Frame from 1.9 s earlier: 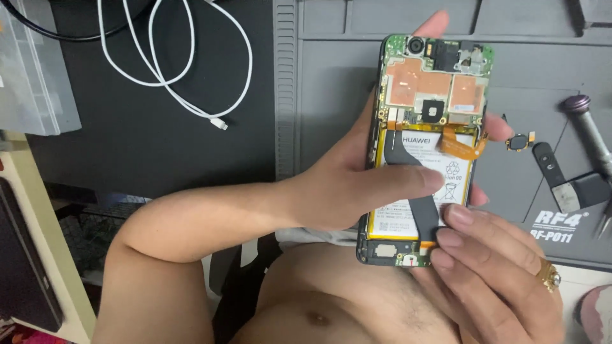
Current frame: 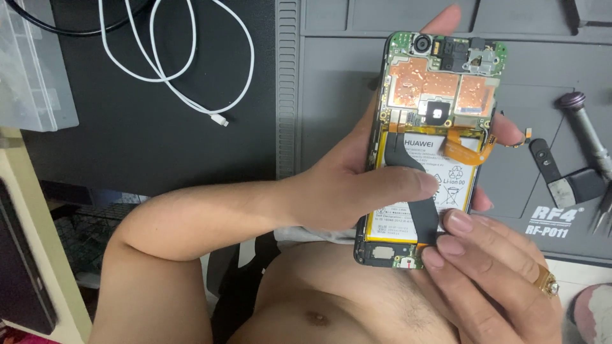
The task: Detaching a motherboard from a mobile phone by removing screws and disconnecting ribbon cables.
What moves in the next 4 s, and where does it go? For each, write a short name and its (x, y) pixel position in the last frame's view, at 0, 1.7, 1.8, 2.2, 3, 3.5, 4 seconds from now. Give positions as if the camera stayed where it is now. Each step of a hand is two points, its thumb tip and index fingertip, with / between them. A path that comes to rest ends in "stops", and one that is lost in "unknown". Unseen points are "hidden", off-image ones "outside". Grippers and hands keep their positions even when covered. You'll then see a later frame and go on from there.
right hand: (415, 268)/(433, 252) (428, 266)/(426, 261) (425, 267)/(425, 260) (438, 268)/(439, 265) (422, 262)/(445, 247) (421, 268)/(431, 257) (430, 256)/(426, 256)

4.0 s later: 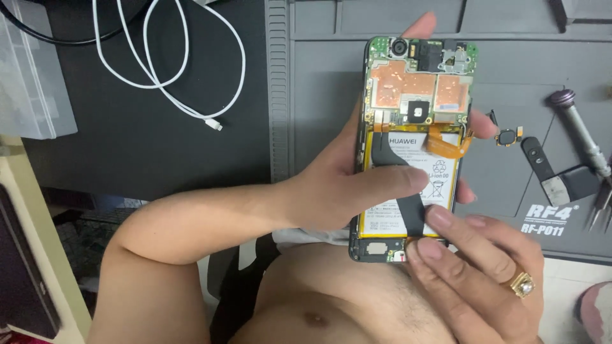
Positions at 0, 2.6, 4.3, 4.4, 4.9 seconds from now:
opened Huawei phone with exposed motherboard and battery: (413, 150) (477, 156) hidden hidden (551, 131)

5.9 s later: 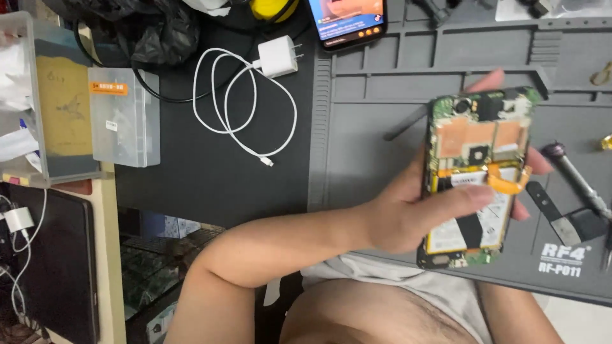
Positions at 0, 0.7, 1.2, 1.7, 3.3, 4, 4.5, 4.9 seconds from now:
opened Huawei phone with exposed motherboard and battery: (475, 180) (552, 252) (542, 226) (528, 214) (471, 218) (494, 214) (502, 204) (494, 215)
left hand: (489, 190)/(495, 76) (568, 279)/(606, 229) (391, 89)/outside (392, 90)/outside unknown
right hand: (451, 293)/(445, 276) (570, 339)/(525, 216) (543, 273)/(537, 207) (529, 259)/(525, 202) (482, 263)/(448, 228) (505, 262)/(501, 202) (518, 243)/(499, 195) (520, 245)/(487, 201)

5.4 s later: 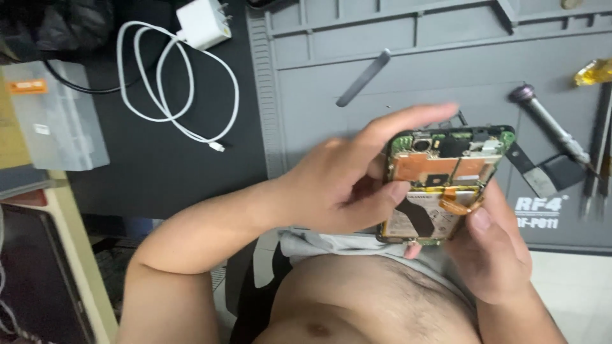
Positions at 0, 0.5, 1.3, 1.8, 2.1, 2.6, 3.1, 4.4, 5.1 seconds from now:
opened Huawei phone with exposed motherboard and battery: (440, 191) (432, 191) (425, 199) (424, 201) (422, 202) (419, 203) (417, 203) (414, 204) (413, 206)
left hand: (404, 183)/(436, 111) (398, 183)/(436, 124) (391, 206)/(439, 124) (391, 199)/(437, 126) (390, 203)/(437, 129) (386, 200)/(441, 130) (391, 194)/(438, 131) (383, 198)/(440, 143) (382, 199)/(439, 155)
right hand: (472, 215)/(431, 170) (463, 221)/(428, 162) (429, 203)/(430, 180) (426, 203)/(429, 180) (424, 203)/(427, 184) (422, 203)/(424, 191) (420, 202)/(422, 188) (414, 209)/(419, 193) (414, 211)/(419, 192)

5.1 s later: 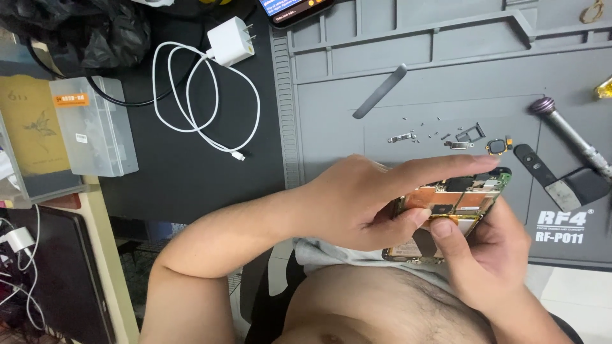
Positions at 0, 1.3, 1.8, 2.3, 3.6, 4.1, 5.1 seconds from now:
opened Huawei phone with exposed motherboard and battery: (443, 217) (447, 213) (448, 212) (448, 212) (448, 213) (449, 213) (458, 211)
left hand: (411, 209)/(473, 166) (408, 201)/(473, 137) (402, 205)/(478, 139) (399, 205)/(479, 138) (400, 207)/(480, 142) (404, 206)/(480, 140) (421, 198)/(474, 121)
right hand: (443, 222)/(447, 203) (453, 218)/(466, 180) (454, 218)/(470, 179) (453, 218)/(468, 180) (453, 219)/(468, 183) (454, 218)/(468, 184) (464, 215)/(475, 176)

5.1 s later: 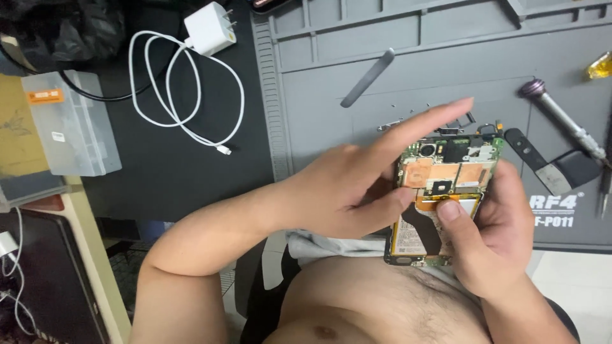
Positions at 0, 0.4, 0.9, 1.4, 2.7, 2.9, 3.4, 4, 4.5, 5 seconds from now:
opened Huawei phone with exposed motherboard and battery: (443, 201) (440, 202) (438, 185) (430, 148) (465, 140) (465, 142) (468, 151) (465, 140) (457, 141) (455, 141)
left hand: (404, 189)/(456, 108) (389, 199)/(459, 116) (421, 176)/(447, 124) (401, 139)/(382, 65) (445, 217)/(424, 84) (443, 215)/(421, 88) (419, 218)/(422, 100) (432, 212)/(422, 86) (431, 195)/(418, 75) (425, 193)/(413, 76)
right hand: (449, 205)/(461, 164) (447, 206)/(459, 168) (457, 206)/(495, 135) (435, 223)/(483, 132) (443, 224)/(535, 140) (441, 215)/(535, 142) (442, 213)/(542, 150) (430, 216)/(531, 147) (430, 218)/(515, 141) (427, 217)/(515, 140)

